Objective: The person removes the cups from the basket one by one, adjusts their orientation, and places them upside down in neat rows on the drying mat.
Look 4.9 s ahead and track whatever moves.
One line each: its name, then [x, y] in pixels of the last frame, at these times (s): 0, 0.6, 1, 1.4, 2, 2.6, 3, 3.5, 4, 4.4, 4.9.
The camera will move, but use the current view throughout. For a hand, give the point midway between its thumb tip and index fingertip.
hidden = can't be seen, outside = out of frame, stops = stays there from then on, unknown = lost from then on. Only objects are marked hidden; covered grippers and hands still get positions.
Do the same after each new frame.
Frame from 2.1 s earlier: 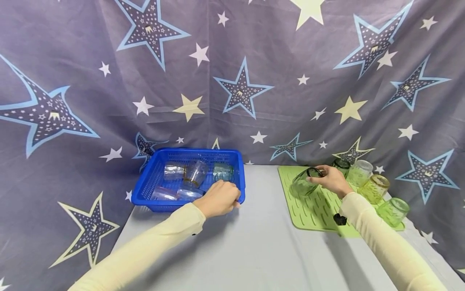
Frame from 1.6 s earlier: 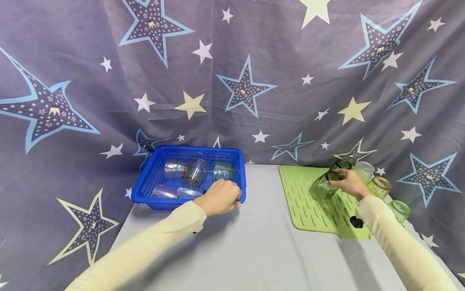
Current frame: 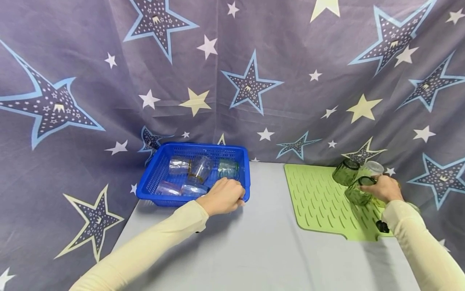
left hand: [235, 201] [235, 202] [235, 202] [235, 201] [233, 201] [236, 201] [235, 201] [231, 201] [187, 182] [159, 183] [160, 187]
right hand: [359, 182] [358, 181] [360, 180] [352, 176] [319, 175] [283, 183] [256, 190] [240, 195] stops

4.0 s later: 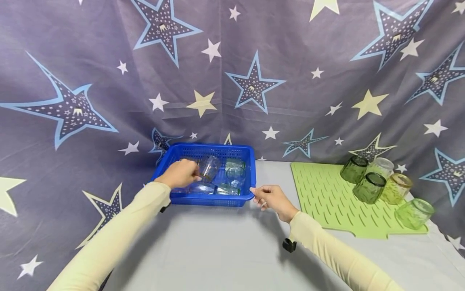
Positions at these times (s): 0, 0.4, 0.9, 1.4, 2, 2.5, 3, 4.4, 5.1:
pink glass cup: [178, 188] [178, 188] [180, 188] [180, 187] [178, 181] [181, 175] [185, 169] [206, 171] [220, 174]
left hand: [194, 180] [168, 181] [169, 185] [169, 183] [167, 176] [169, 169] [170, 165] [191, 168] [204, 170]

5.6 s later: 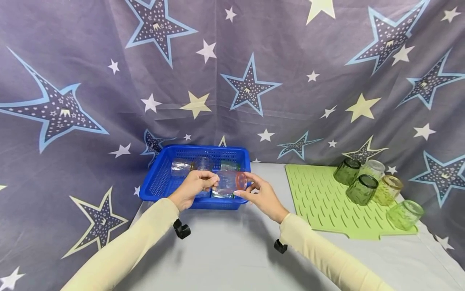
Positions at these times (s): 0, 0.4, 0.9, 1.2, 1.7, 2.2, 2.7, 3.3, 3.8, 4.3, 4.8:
pink glass cup: [231, 183] [238, 183] [253, 177] [262, 178] [270, 184] [287, 189] [305, 192] [329, 199] [350, 204] [367, 207] [379, 212]
left hand: [213, 178] [219, 179] [232, 195] [240, 199] stops
right hand: [233, 181] [237, 179] [253, 172] [260, 172] [268, 178] [285, 182] [304, 184] [329, 189] [349, 195] [367, 199] [377, 204]

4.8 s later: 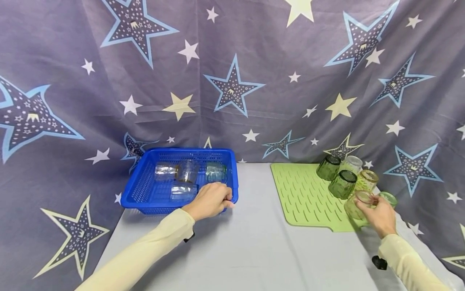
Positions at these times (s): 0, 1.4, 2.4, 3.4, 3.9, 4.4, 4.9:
left hand: [227, 203] [227, 203] [225, 203] [221, 204] [220, 204] [220, 203] [204, 184]
right hand: [357, 198] [358, 191] [302, 190] [257, 197] [235, 199] [227, 200] [227, 200]

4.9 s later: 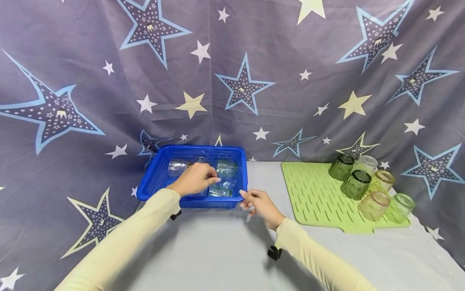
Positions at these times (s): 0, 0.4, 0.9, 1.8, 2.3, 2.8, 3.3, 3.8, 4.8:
amber glass cup: [178, 168] [178, 168] [178, 168] [181, 169] [185, 167] [187, 170] [185, 168] [186, 160] [209, 158]
left hand: [214, 181] [189, 160] [176, 153] [167, 159] [173, 163] [178, 166] [177, 163] [175, 158] [195, 157]

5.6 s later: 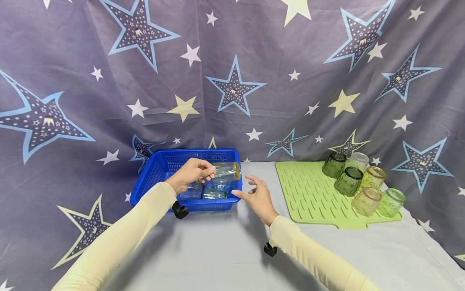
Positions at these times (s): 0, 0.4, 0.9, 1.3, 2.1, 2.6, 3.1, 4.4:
amber glass cup: [226, 171] [235, 176] [245, 175] [255, 174] [276, 173] [290, 169] [299, 168] [311, 167]
left hand: [210, 171] [217, 175] [226, 194] [231, 200] [230, 200] stops
right hand: [233, 182] [231, 174] [242, 172] [252, 171] [272, 169] [286, 165] [297, 162] [308, 163]

